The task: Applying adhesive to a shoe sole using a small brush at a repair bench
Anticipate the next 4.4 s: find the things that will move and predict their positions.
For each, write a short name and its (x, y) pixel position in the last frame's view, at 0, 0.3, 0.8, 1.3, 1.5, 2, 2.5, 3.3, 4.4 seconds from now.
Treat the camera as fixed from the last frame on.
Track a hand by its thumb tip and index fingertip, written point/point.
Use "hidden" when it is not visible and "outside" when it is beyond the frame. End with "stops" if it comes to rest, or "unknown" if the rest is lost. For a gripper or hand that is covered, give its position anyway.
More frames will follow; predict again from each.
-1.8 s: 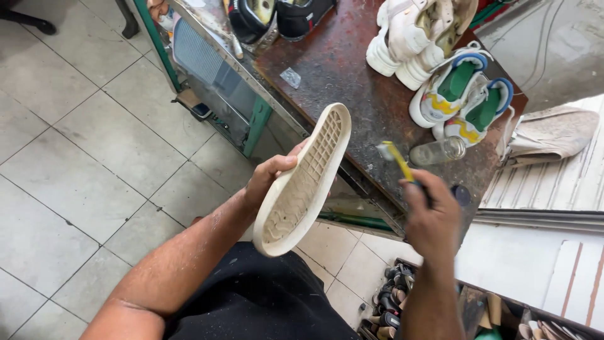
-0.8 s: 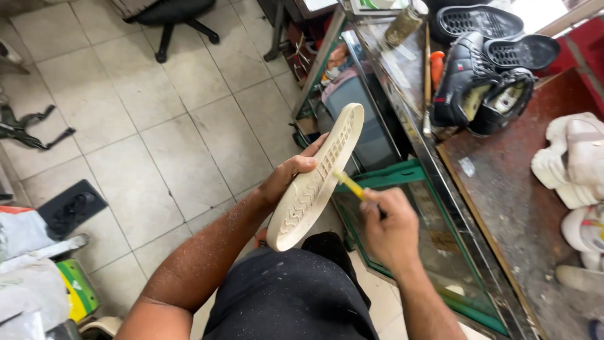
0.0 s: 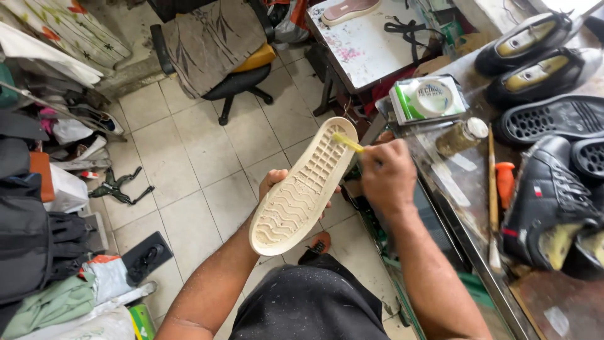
cream rubber shoe sole: (304, 187) (289, 152) (251, 108) (257, 91) (256, 98) (286, 98) (300, 100) (299, 96) (272, 109)
yellow toothbrush with blue grip: (359, 148) (338, 114) (325, 80) (274, 117) (296, 94) (326, 92) (377, 81) (335, 120) (343, 107)
left hand: (282, 160)/(333, 179) (271, 119)/(317, 136) (241, 96)/(272, 80) (245, 91)/(270, 61) (243, 98)/(276, 68) (282, 75)/(311, 70) (302, 72)/(336, 73) (302, 72)/(330, 62) (282, 87)/(316, 75)
right hand: (365, 157)/(367, 161) (345, 113)/(347, 120) (325, 91)/(329, 99) (279, 126)/(277, 126) (293, 103)/(296, 101) (328, 102)/(326, 100) (383, 92)/(379, 84) (347, 125)/(342, 123) (349, 120)/(345, 124)

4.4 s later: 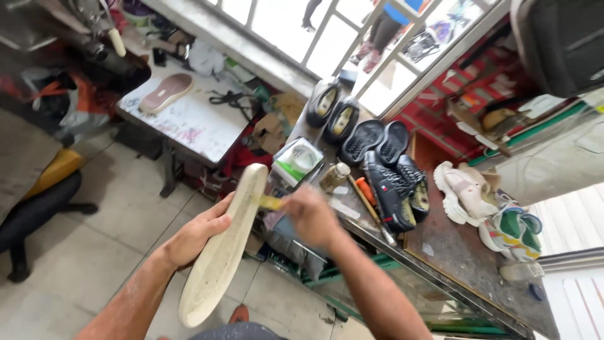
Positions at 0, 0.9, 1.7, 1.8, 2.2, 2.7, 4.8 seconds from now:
cream rubber shoe sole: (227, 244) (190, 240) (198, 258) (205, 262) (219, 260) (264, 308) hidden
yellow toothbrush with blue grip: (277, 204) (225, 249) (214, 303) (256, 244) (375, 197) (326, 327) (544, 263)
left hand: (236, 221)/(246, 191) (185, 220)/(203, 200) (198, 245)/(215, 216) (205, 251)/(222, 221) (199, 231)/(236, 229) (245, 304)/(273, 283) unknown
right hand: (287, 211)/(288, 216) (237, 243)/(234, 246) (240, 289)/(234, 293) (263, 257)/(260, 256) (378, 222)/(374, 221) outside/(327, 332) (547, 268)/(543, 265)

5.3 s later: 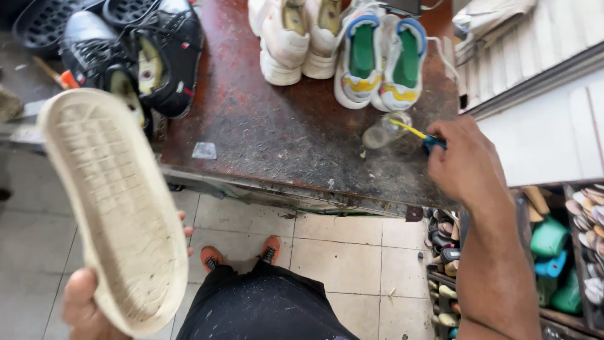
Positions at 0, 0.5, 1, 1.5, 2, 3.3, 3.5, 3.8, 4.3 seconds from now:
cream rubber shoe sole: (121, 208) (150, 194) (73, 305) outside outside outside outside (94, 336) (43, 334)
yellow toothbrush with blue grip: (420, 135) (431, 141) (160, 293) outside (114, 313) outside outside outside outside
left hand: (83, 271)/(136, 198) (126, 246)/(177, 187) outside/(77, 282) outside outside outside outside outside/(100, 326) outside/(46, 328)
right hand: (441, 151)/(429, 134) (447, 208)/(427, 162) (170, 304)/(162, 291) outside (134, 322)/(132, 319) outside outside outside outside

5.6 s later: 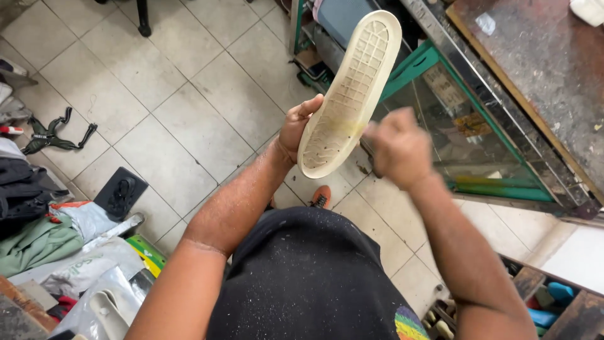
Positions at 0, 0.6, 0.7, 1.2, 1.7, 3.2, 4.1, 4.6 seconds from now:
cream rubber shoe sole: (351, 96) (348, 104) (348, 106) (339, 99) (424, 49) (518, 128) (398, 111) (297, 105)
yellow toothbrush with blue grip: (360, 129) (379, 116) (390, 92) (332, 156) outside outside (450, 84) (379, 25)
left hand: (320, 100)/(349, 108) (322, 104)/(355, 114) (323, 103)/(359, 115) (314, 101)/(345, 100) (447, 95)/(455, 15) (509, 95)/(541, 105) (399, 92)/(407, 54) (297, 73)/(327, 55)
right hand: (370, 128)/(368, 134) (387, 119)/(385, 126) (403, 98)/(405, 107) (344, 164)/(345, 170) outside outside (463, 92)/(460, 97) (400, 23)/(393, 23)

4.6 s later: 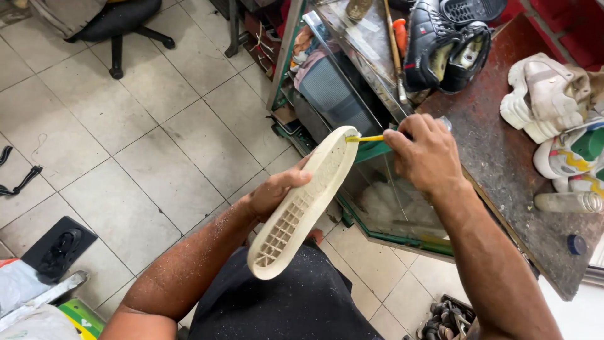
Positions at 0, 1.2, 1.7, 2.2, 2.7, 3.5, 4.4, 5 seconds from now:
cream rubber shoe sole: (305, 201) (350, 194) (339, 187) (359, 168) (349, 122) (357, 154) (341, 158) (369, 120)
yellow toothbrush with blue grip: (377, 138) (382, 143) (413, 133) (385, 162) (363, 191) (381, 131) (377, 138) (359, 207)
left hand: (310, 177)/(331, 156) (347, 150)/(390, 173) (333, 154)/(358, 167) (364, 151)/(368, 125) (338, 130)/(342, 97) (333, 136)/(370, 142) (321, 129)/(361, 146) (375, 121)/(384, 104)
right hand: (394, 139)/(389, 139) (397, 131)/(397, 139) (426, 131)/(429, 136) (394, 170)/(394, 175) (372, 198)/(372, 203) (393, 140)/(389, 145) (390, 142)/(387, 150) (368, 215)/(369, 221)

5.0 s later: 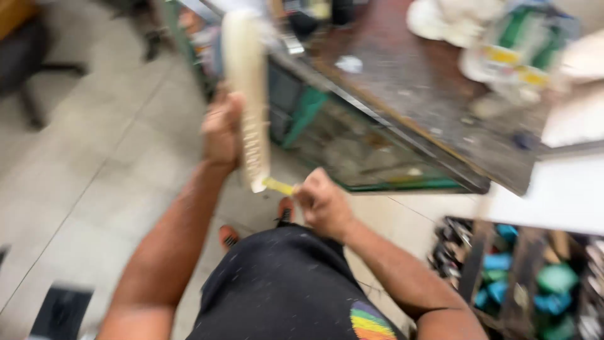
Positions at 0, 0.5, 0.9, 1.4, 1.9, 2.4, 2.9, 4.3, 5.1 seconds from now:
cream rubber shoe sole: (249, 97) (378, 7) (388, 72) (362, 114) (358, 119) (305, 160) (250, 192) (256, 211) (252, 230)
yellow toothbrush with blue grip: (285, 189) (575, 104) (536, 94) (562, 99) (447, 115) (334, 130) (330, 124) (291, 149) (286, 168)
left hand: (254, 98)/(259, 73) (402, 55)/outside (374, 105)/(380, 66) (323, 93)/(359, 107) (329, 111)/(366, 120) (278, 143)/(319, 151) (228, 202)/(261, 154) (246, 179)/(276, 179) (253, 196)/(281, 208)
right hand: (297, 194)/(299, 199) (602, 119)/(593, 109) (545, 99)/(534, 88) (578, 102)/(571, 95) unknown

